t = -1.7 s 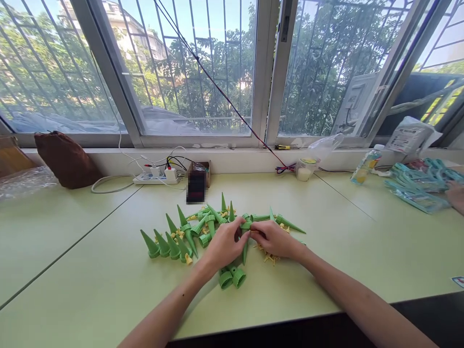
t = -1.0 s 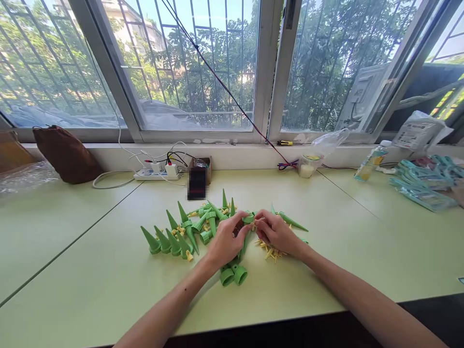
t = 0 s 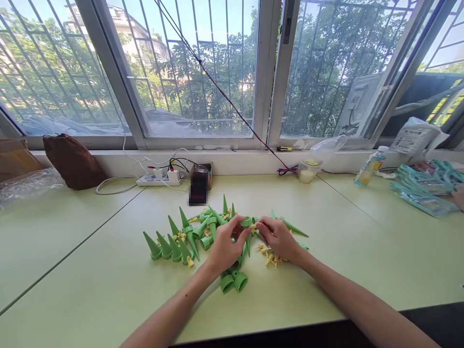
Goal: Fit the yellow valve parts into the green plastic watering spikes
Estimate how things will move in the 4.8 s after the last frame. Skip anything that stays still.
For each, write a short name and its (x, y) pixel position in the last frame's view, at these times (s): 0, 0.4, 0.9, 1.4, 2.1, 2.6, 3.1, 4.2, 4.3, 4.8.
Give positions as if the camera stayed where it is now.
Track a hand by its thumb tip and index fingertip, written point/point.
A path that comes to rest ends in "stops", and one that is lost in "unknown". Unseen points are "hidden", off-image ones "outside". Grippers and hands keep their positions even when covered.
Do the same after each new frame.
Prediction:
right hand: (257, 223)/(261, 235) (256, 224)/(255, 231) (255, 226)/(253, 228) (257, 224)/(265, 238) (258, 222)/(264, 238) (256, 226)/(256, 227) (254, 227)/(254, 225) (255, 228)/(253, 226) (255, 228)/(253, 226) (256, 225)/(257, 233)

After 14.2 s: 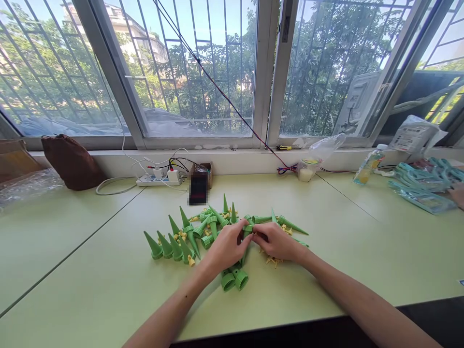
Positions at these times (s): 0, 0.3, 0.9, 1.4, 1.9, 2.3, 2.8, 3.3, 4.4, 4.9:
right hand: (255, 237)/(263, 242) (254, 237)/(263, 243) (255, 238)/(263, 243) (255, 239)/(263, 244) (256, 240)/(264, 245) (254, 234)/(258, 241) (255, 228)/(256, 238) (255, 224)/(255, 229) (257, 224)/(261, 234) (256, 223)/(267, 235)

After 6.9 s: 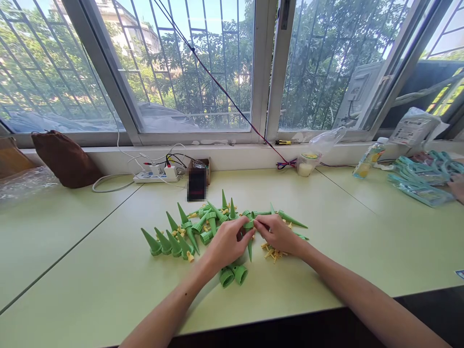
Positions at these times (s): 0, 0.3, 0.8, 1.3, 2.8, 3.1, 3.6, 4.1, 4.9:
left hand: (253, 230)/(250, 233) (254, 235)/(254, 233) (254, 233)/(256, 230) (250, 222)/(246, 223) (251, 223)/(245, 225) (252, 221)/(243, 225) (252, 220)/(242, 224) (252, 223)/(244, 224) (251, 226)/(247, 228)
right hand: (255, 222)/(265, 233) (257, 229)/(265, 236) (259, 227)/(261, 236) (254, 221)/(254, 225) (254, 221)/(254, 226) (254, 221)/(253, 226) (254, 221)/(253, 227) stops

